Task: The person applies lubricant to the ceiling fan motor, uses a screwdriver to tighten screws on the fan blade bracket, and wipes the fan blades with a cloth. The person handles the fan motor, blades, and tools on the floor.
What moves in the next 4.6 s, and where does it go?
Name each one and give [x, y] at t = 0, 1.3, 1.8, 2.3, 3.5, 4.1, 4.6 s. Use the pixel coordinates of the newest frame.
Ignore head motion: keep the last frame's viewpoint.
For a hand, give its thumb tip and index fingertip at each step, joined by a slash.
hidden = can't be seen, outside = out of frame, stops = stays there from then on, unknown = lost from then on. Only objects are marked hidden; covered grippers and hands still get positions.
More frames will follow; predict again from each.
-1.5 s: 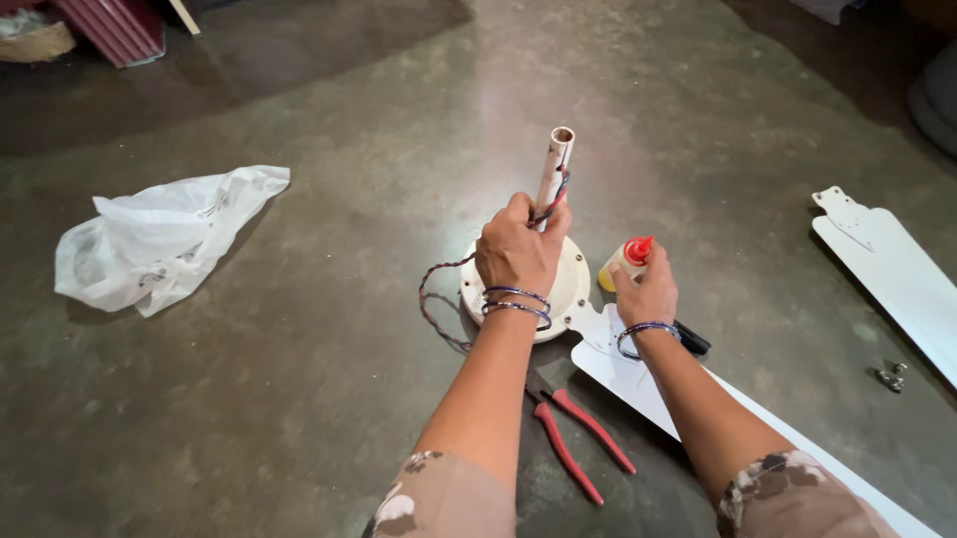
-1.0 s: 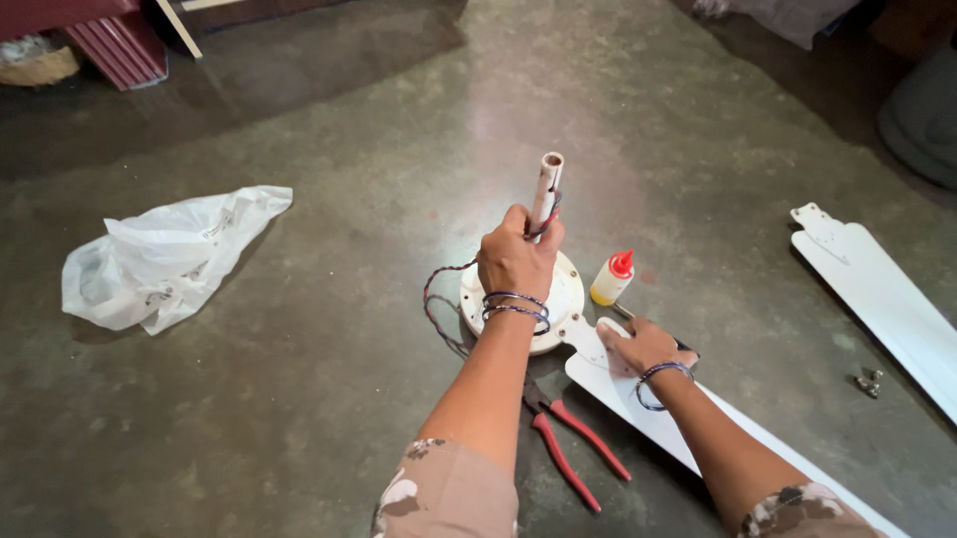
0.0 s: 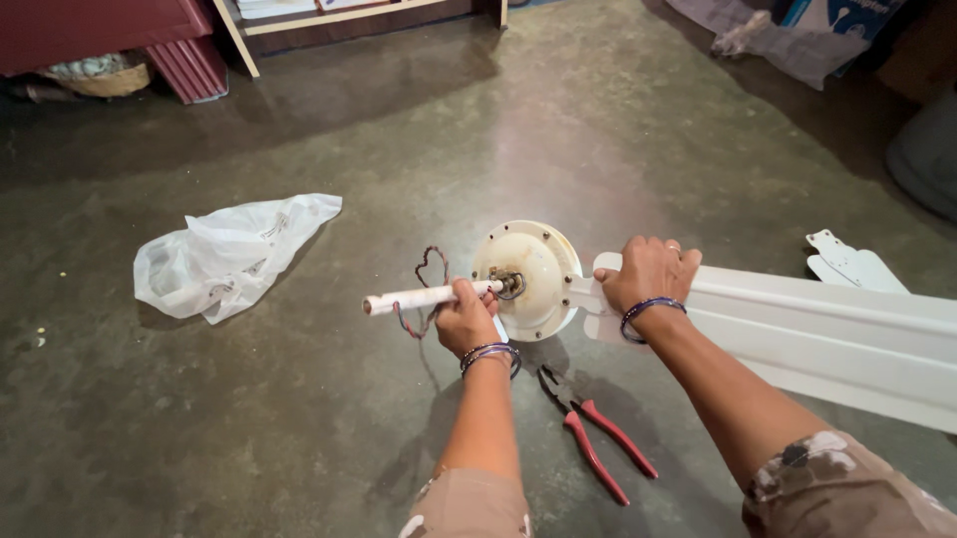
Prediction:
white ceiling fan motor with downrod and attached blade: [528, 281] [505, 247] [515, 234] [510, 236] [512, 237] [511, 230] [514, 225]
oil bottle with red nozzle: [624, 278] [624, 278] [624, 278] [624, 278] [624, 278] [624, 278] [599, 267]
left hand: [458, 281]/[470, 279] [467, 277]/[472, 274] [493, 280]/[500, 276] [511, 285]/[516, 291] [550, 293]/[545, 279] [529, 295]/[527, 297] [534, 284]/[531, 288]
right hand: [598, 274]/[628, 272] [573, 220]/[587, 199] [611, 215]/[606, 194] [600, 213]/[598, 196] [614, 224]/[607, 208] [670, 221]/[662, 192] [609, 291]/[636, 269]

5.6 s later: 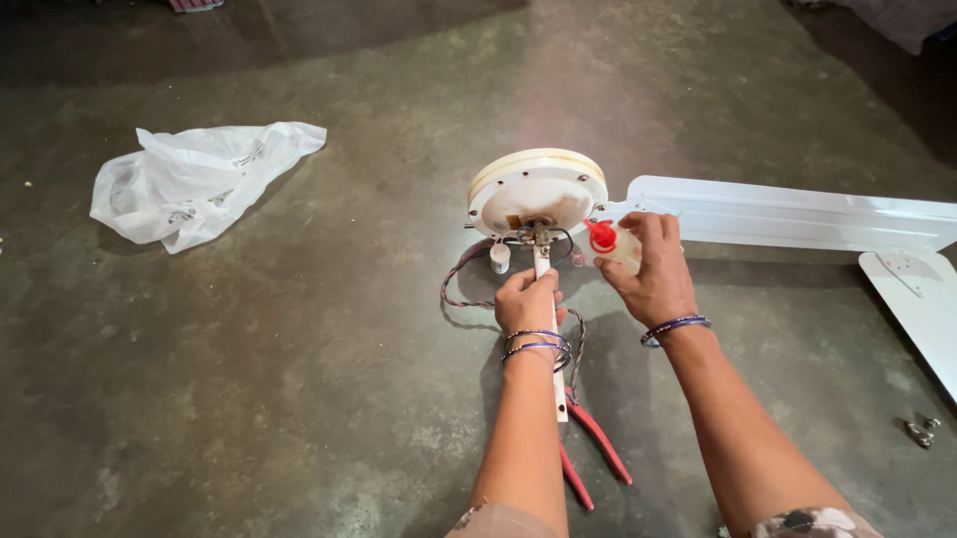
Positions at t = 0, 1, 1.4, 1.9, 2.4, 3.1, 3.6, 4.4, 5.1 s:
oil bottle with red nozzle: [616, 247] [593, 239] [593, 236] [594, 236] [613, 239] [611, 247] [599, 248] [606, 252] [628, 239]
left hand: [552, 270]/[550, 272] [544, 274]/[551, 269] [544, 275]/[553, 270] [543, 275]/[552, 271] [542, 272]/[548, 267] [548, 271]/[550, 267] [548, 272]/[548, 269] [549, 294]/[547, 287] [527, 280]/[510, 268]
right hand: [599, 261]/[625, 222] [613, 257]/[588, 222] [612, 252]/[585, 221] [615, 252]/[586, 222] [602, 263]/[614, 222] [598, 270]/[613, 231] [592, 271]/[599, 231] [593, 272]/[609, 232] [606, 262]/[635, 223]

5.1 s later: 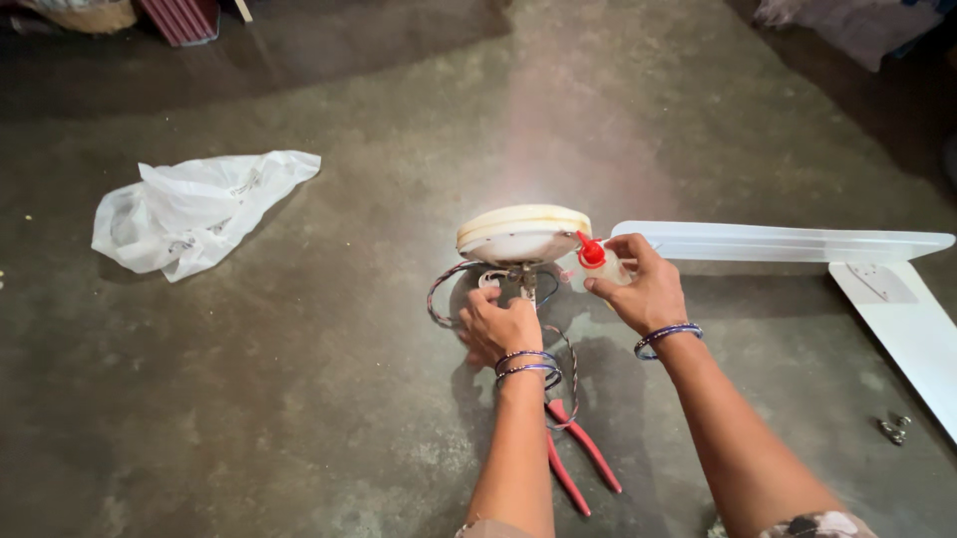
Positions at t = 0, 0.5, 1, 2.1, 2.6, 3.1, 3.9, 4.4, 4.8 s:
oil bottle with red nozzle: [600, 263] [658, 193] [767, 154] [729, 189] hidden hidden [742, 196] stops
left hand: [512, 305]/[495, 294] [626, 220]/[608, 182] [729, 178]/[724, 151] [713, 186]/[711, 170] [704, 176]/[706, 157] [713, 168]/[714, 146] [744, 94]/[752, 56] outside outside
right hand: [586, 284]/[611, 246] [650, 201]/[677, 158] [768, 160]/[801, 115] [749, 173]/[766, 148] [746, 151]/[744, 123] [770, 155]/[753, 148] [778, 90]/[762, 76] outside outside

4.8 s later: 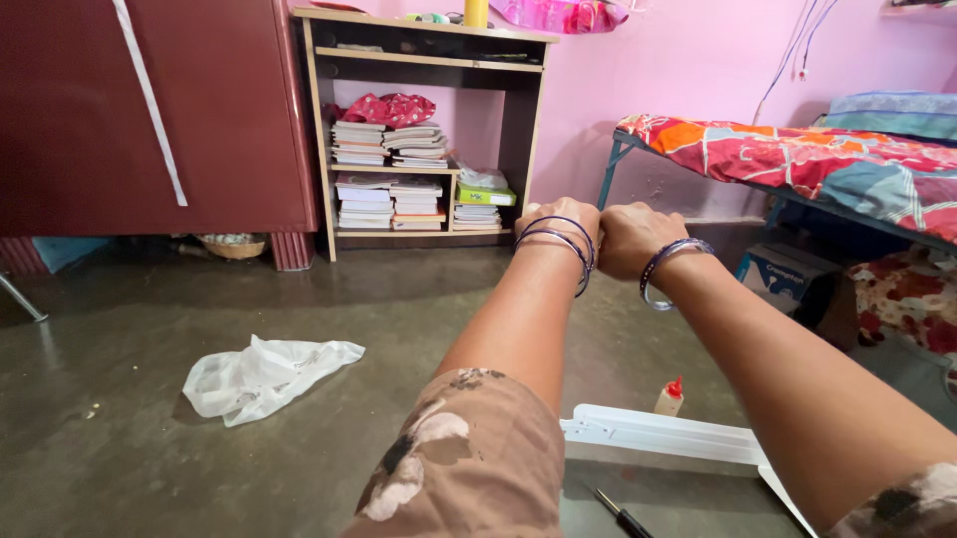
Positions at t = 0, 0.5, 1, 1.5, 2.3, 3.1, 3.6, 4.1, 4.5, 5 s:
white ceiling fan motor with downrod and attached blade: [568, 429] [568, 429] [568, 429] [478, 375] [480, 365] [503, 451] [512, 462] [511, 443] stops
left hand: [593, 243]/[583, 231] [609, 283]/[601, 270] [536, 375]/[546, 366] [500, 422]/[502, 402] [524, 396]/[503, 381] [544, 440]/[525, 450] [521, 443]/[536, 448] [526, 433]/[546, 436] [521, 426]/[550, 440] [554, 451]/[571, 447]
right hand: [595, 247]/[605, 246] [618, 290]/[619, 286] [583, 408]/[576, 394] [555, 432]/[559, 429] [578, 416]/[576, 420] [592, 483]/[595, 497] [599, 502]/[605, 512] [598, 513]/[593, 498] [591, 511]/[588, 497] [616, 500]/[612, 482]

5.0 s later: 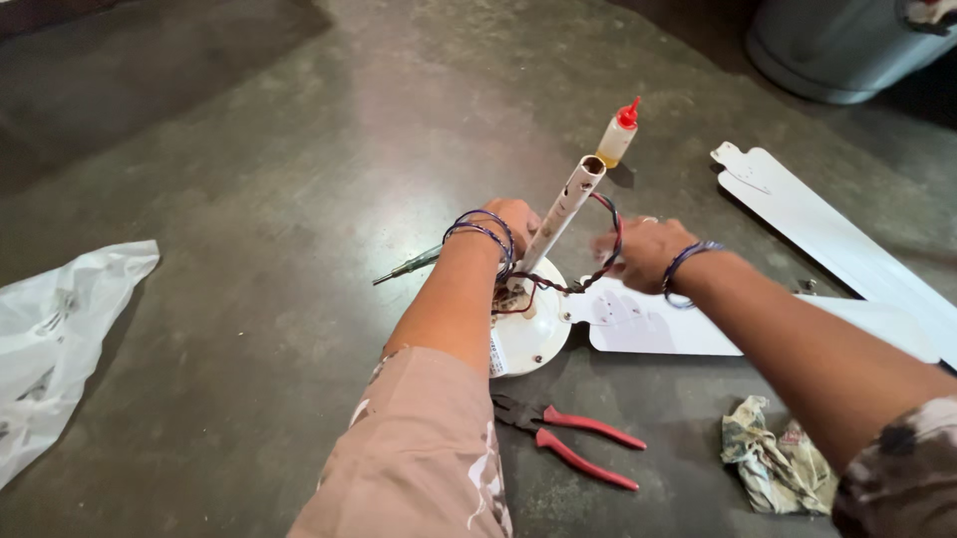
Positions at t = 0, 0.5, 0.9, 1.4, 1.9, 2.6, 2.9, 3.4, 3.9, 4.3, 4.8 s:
white ceiling fan motor with downrod and attached blade: [517, 315] [523, 311] [540, 313] [530, 302] [527, 296] [533, 295] [534, 296] [526, 298] stops
black-handled screwdriver: hidden hidden hidden hidden [611, 301] [605, 292] [611, 273] [621, 241] [635, 291] [614, 269] [606, 284]
left hand: [527, 254]/[540, 237] [487, 252]/[518, 244] [510, 281]/[516, 269] [551, 319]/[517, 295] [571, 365]/[555, 320] [575, 377]/[559, 322] [578, 377]/[561, 321] [579, 376]/[562, 328] [576, 374]/[558, 329] [577, 371]/[558, 327] [575, 377]/[544, 324]
right hand: [612, 277]/[599, 257] [617, 242]/[604, 235] [648, 299]/[621, 275] [653, 291]/[633, 281] [651, 289]/[640, 294] [628, 304]/[626, 294] [622, 299]/[629, 286] [642, 252]/[632, 238] [646, 297]/[653, 283] [625, 281]/[617, 271] [629, 295]/[613, 284]

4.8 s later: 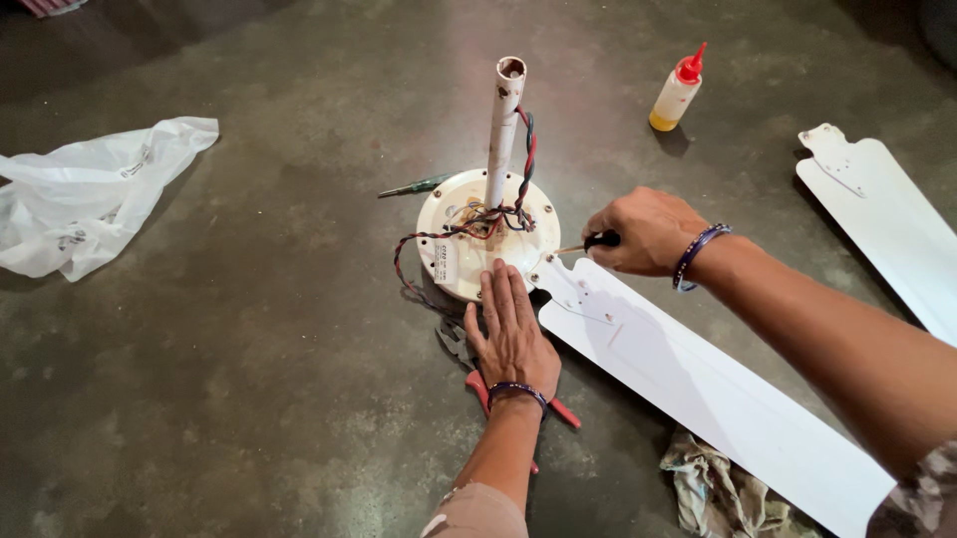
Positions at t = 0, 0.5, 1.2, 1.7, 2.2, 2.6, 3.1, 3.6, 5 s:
white ceiling fan motor with downrod and attached blade: [487, 236] [487, 237] [482, 236] [483, 249] [479, 218] [482, 219] [483, 213] [485, 223] [499, 225]
black-handled screwdriver: [594, 242] [583, 248] hidden hidden [579, 238] [577, 242] [573, 232] [570, 232] [563, 234]
left hand: [529, 330]/[507, 267] [527, 329]/[507, 266] [522, 335]/[509, 273] [489, 227]/[484, 171] [568, 151]/[564, 154] [577, 161]/[561, 172] [578, 150]/[563, 163] [580, 163]/[570, 168] [496, 265]/[515, 177]
right hand: [600, 253]/[590, 240] [593, 260]/[588, 252] [576, 252]/[571, 252] [568, 254]/[557, 244] [580, 244]/[607, 247] [581, 248]/[600, 234] [578, 244]/[593, 230] [592, 239]/[594, 234] [580, 239]/[597, 236]

